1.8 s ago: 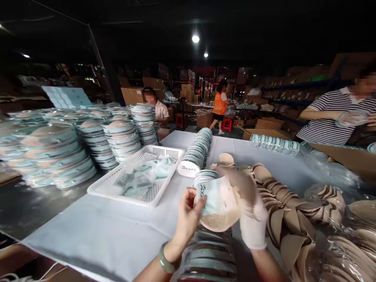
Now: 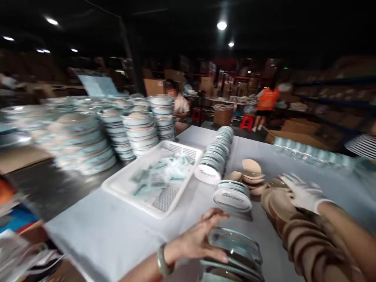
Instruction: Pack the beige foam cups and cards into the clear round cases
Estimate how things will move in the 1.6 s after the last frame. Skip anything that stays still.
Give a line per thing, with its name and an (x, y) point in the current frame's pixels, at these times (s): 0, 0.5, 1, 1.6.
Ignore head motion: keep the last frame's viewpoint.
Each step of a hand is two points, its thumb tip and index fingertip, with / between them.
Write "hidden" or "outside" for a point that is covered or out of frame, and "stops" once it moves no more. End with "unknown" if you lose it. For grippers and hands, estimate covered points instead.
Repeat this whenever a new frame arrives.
pale green card packet: hidden (165, 161) (214, 222) outside
left hand: (226, 266)/(228, 217) (175, 156)/(171, 154) (203, 215)/(210, 201) outside

